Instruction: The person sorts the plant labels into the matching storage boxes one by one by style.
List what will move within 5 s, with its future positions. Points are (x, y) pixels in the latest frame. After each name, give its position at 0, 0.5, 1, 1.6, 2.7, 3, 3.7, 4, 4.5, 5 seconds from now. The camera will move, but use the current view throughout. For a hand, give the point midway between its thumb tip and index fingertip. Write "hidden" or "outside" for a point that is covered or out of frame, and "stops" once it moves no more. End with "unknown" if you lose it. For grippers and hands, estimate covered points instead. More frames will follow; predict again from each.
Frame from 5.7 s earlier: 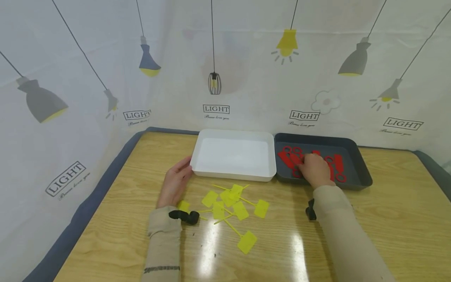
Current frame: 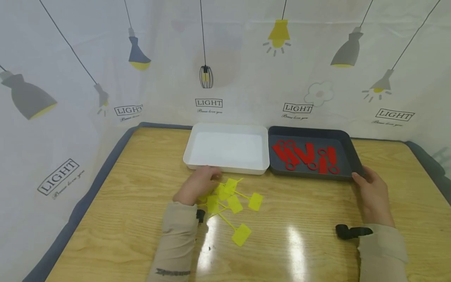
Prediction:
yellow T-shaped plant label: (230, 185) (229, 185) (229, 183) (232, 183) (232, 153) (224, 144) (216, 137) (214, 137) (210, 141) (218, 150)
left hand: (221, 179) (211, 181) (209, 183) (215, 186) (218, 167) (214, 160) (210, 151) (212, 153) (214, 154) (216, 156)

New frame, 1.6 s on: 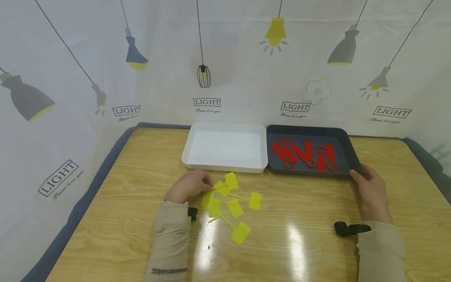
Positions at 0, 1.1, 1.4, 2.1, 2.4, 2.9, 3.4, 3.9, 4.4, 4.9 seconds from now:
yellow T-shaped plant label: (230, 182) (230, 152) (222, 143) (214, 136) (213, 137) (208, 140) (216, 149) (223, 153) stops
left hand: (214, 185) (217, 166) (212, 159) (209, 151) (210, 152) (212, 153) (215, 155) (216, 158) (217, 163) (221, 160)

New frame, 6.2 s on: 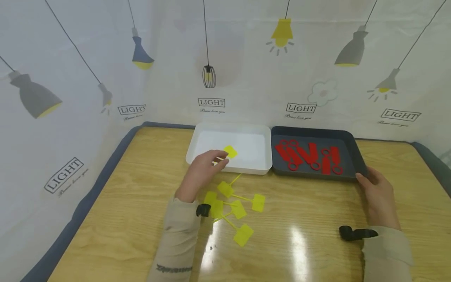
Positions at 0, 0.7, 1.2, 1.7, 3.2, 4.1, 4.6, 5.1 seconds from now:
yellow T-shaped plant label: (226, 189) (226, 189) (226, 189) (229, 190) (227, 172) (219, 153) stops
left hand: (228, 157) (226, 177) (225, 186) (228, 189) (223, 169) (218, 156) (220, 158) (223, 160)

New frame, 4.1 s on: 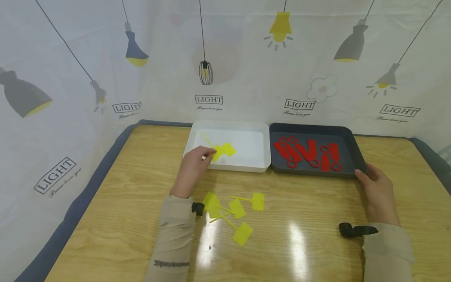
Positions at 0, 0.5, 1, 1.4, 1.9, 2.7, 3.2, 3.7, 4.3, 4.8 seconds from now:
left hand: (215, 154) (218, 156) (221, 158) (222, 160) (223, 163) (221, 157) (230, 158) (243, 178) (257, 195) (256, 199)

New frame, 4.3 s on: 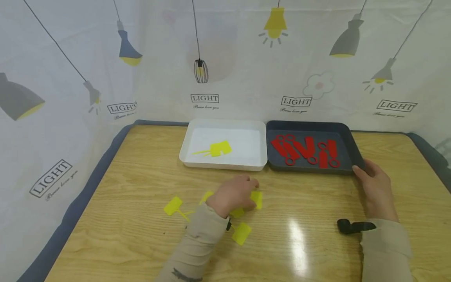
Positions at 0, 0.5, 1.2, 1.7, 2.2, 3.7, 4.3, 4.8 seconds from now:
yellow T-shaped plant label: (256, 200) (257, 201) (251, 196) (251, 196) (251, 185) (255, 161) (227, 147) (226, 146)
left hand: (254, 193) (253, 197) (244, 190) (227, 186) (224, 188) (237, 170) (230, 159) (229, 159)

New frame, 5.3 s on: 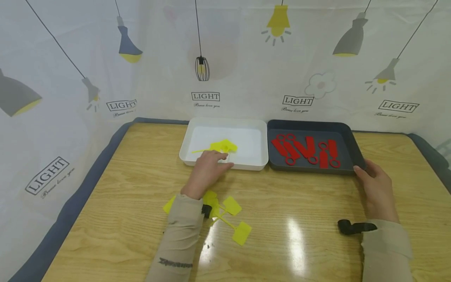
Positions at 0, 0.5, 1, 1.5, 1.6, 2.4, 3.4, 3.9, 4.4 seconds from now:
left hand: (231, 160) (232, 160) (232, 163) (233, 165) (232, 164) (234, 163) (224, 171) (190, 180) (179, 193)

